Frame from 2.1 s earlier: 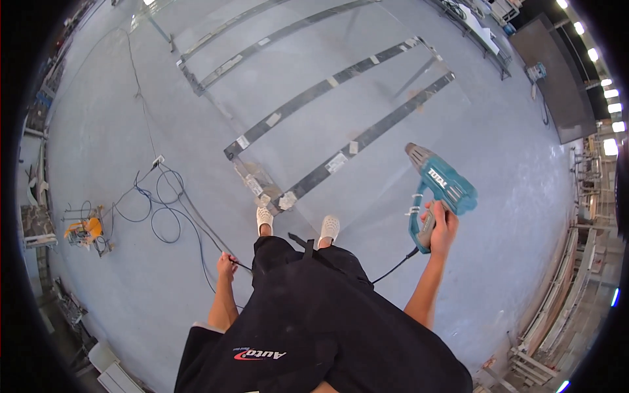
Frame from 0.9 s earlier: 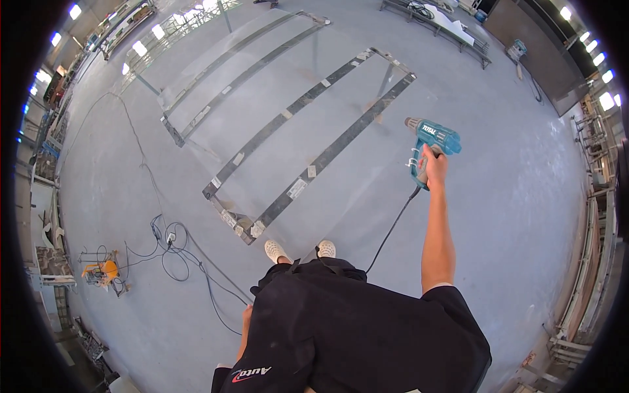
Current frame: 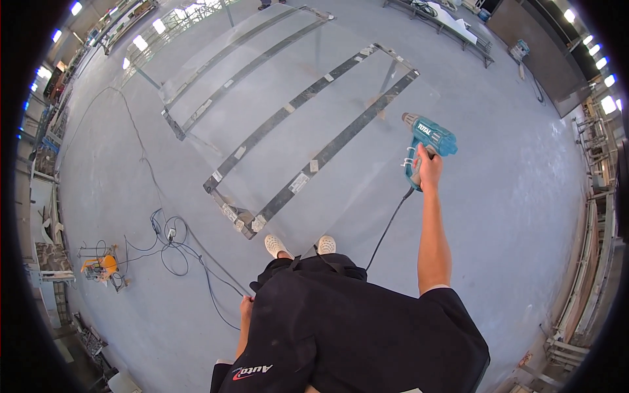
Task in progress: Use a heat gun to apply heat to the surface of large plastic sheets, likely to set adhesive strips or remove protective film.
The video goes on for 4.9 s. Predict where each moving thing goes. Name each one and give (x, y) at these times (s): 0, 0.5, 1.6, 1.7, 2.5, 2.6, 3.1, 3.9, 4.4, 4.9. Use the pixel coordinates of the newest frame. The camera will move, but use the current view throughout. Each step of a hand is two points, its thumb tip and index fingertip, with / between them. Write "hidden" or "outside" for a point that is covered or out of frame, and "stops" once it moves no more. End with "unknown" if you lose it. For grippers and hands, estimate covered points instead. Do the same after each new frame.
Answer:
right hand: (422, 145)/(420, 153) (416, 151)/(415, 153) (419, 162)/(418, 164) (420, 162)/(418, 164) (416, 163)/(416, 169) (416, 162)/(415, 168) (409, 164)/(412, 164) (380, 200)/(385, 199) (373, 214)/(378, 213) (359, 225)/(365, 223)

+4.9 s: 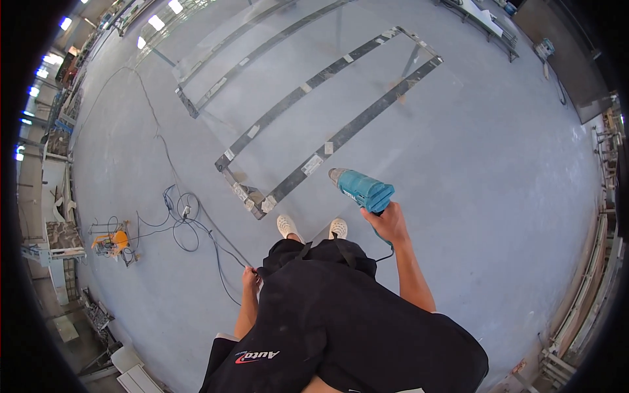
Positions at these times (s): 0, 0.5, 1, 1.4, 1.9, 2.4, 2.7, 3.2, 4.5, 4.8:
black power cord: (257, 273) (251, 264) (249, 266) (245, 258) (244, 254) (245, 251) stops
left hand: (247, 263)/(253, 268) (245, 255)/(251, 260) (237, 253)/(242, 257) (234, 245)/(238, 250) (233, 240)/(237, 245) stops
right hand: (366, 210)/(372, 208) (344, 218)/(349, 216) (326, 243)/(336, 243) (312, 244)/(323, 244) (319, 240)/(327, 242) (321, 234)/(328, 236) (320, 231)/(327, 234) (336, 229)/(340, 233) stops

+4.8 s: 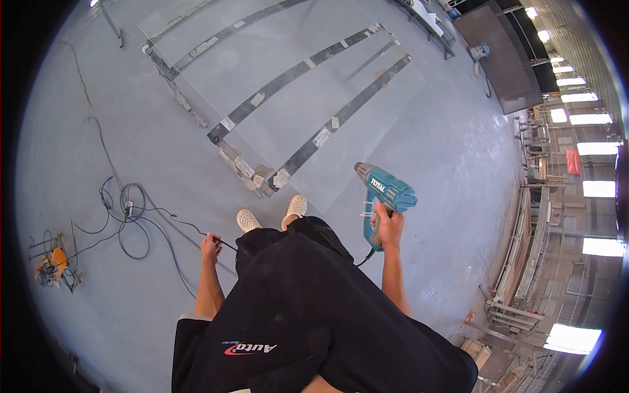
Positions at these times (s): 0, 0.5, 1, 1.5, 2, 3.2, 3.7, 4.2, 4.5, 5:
right hand: (378, 203)/(378, 206) (382, 202)/(380, 205) (381, 201)/(379, 204) (377, 202)/(376, 204) (367, 205)/(367, 205) (338, 194)/(342, 192) (368, 187)/(370, 190) (374, 203)/(374, 205) (379, 202)/(381, 205) (378, 194)/(377, 197)

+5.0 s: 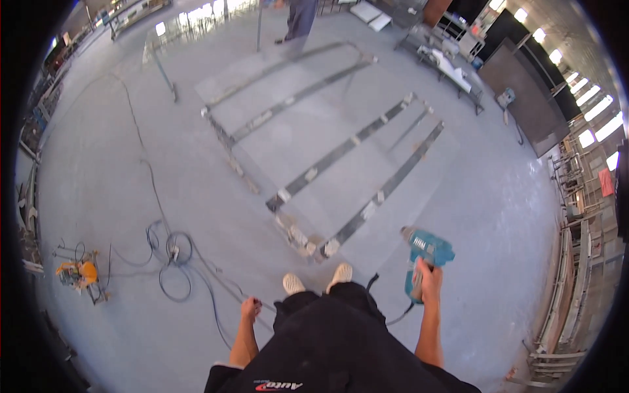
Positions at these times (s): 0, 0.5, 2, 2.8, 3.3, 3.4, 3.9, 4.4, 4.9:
black power cord: (262, 305) (268, 301) (242, 315) (173, 237) (167, 202) (164, 193) (166, 154) (157, 154) (157, 142)
left hand: (253, 297)/(257, 300) (258, 294)/(261, 295) (243, 309)/(247, 311) (170, 232)/(174, 236) (166, 191)/(171, 200) (165, 184)/(168, 193) (167, 150)/(167, 161) (162, 145)/(162, 151) (162, 131)/(160, 136)
right hand: (422, 260)/(422, 263) (418, 249)/(417, 253) (378, 195)/(376, 204) (275, 130)/(273, 130) (234, 93)/(233, 98) (234, 88)/(229, 93) (247, 88)/(246, 93) (230, 75)/(230, 79) (214, 81)/(214, 85)

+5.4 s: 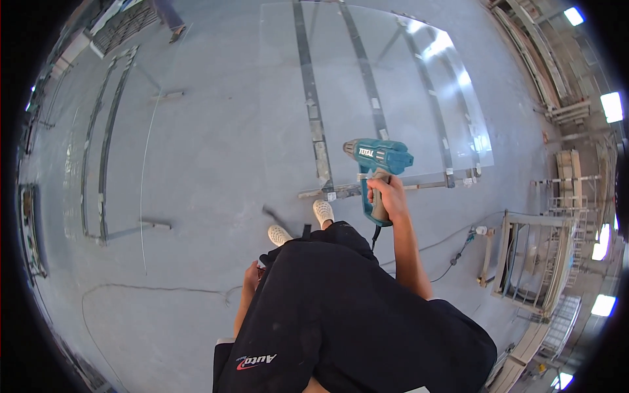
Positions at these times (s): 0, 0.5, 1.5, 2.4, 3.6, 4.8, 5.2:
black power cord: (261, 267) (376, 230) (373, 230) (372, 229) (366, 231) (345, 213) (346, 212)
left hand: (254, 259)/(259, 266) (242, 247)/(246, 249) (253, 245)/(257, 247) (254, 246)/(258, 248) (325, 241)/(322, 245) (290, 238)/(288, 241) (290, 237)/(289, 239)
right hand: (371, 179)/(372, 181) (393, 170)/(393, 172) (375, 176)/(375, 177) (374, 175)/(374, 176) (354, 179)/(356, 179) (324, 148)/(326, 151) (322, 151)/(324, 152)

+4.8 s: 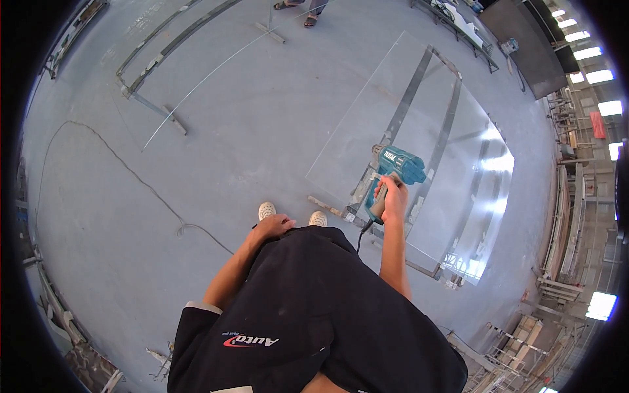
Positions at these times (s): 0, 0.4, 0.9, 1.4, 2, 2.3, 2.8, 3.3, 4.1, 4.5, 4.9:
black power cord: (361, 236) (362, 235) (360, 238) (362, 243) (358, 244) (357, 244) (347, 248) (337, 254) (339, 254) (336, 254) hidden
left hand: (293, 222)/(288, 223) (294, 221)/(289, 222) (297, 223)/(288, 227) (275, 217)/(270, 221) (254, 224)/(254, 230) (260, 215)/(261, 222) (247, 221)/(246, 228) (231, 212)/(232, 217) (242, 213)/(243, 217) stops
right hand: (384, 176)/(384, 179) (383, 176)/(382, 179) (377, 183)/(377, 185) (370, 193)/(371, 195) (364, 195)/(364, 196) (366, 194)/(366, 197) (366, 195)/(368, 195) (364, 204)/(366, 204) stops

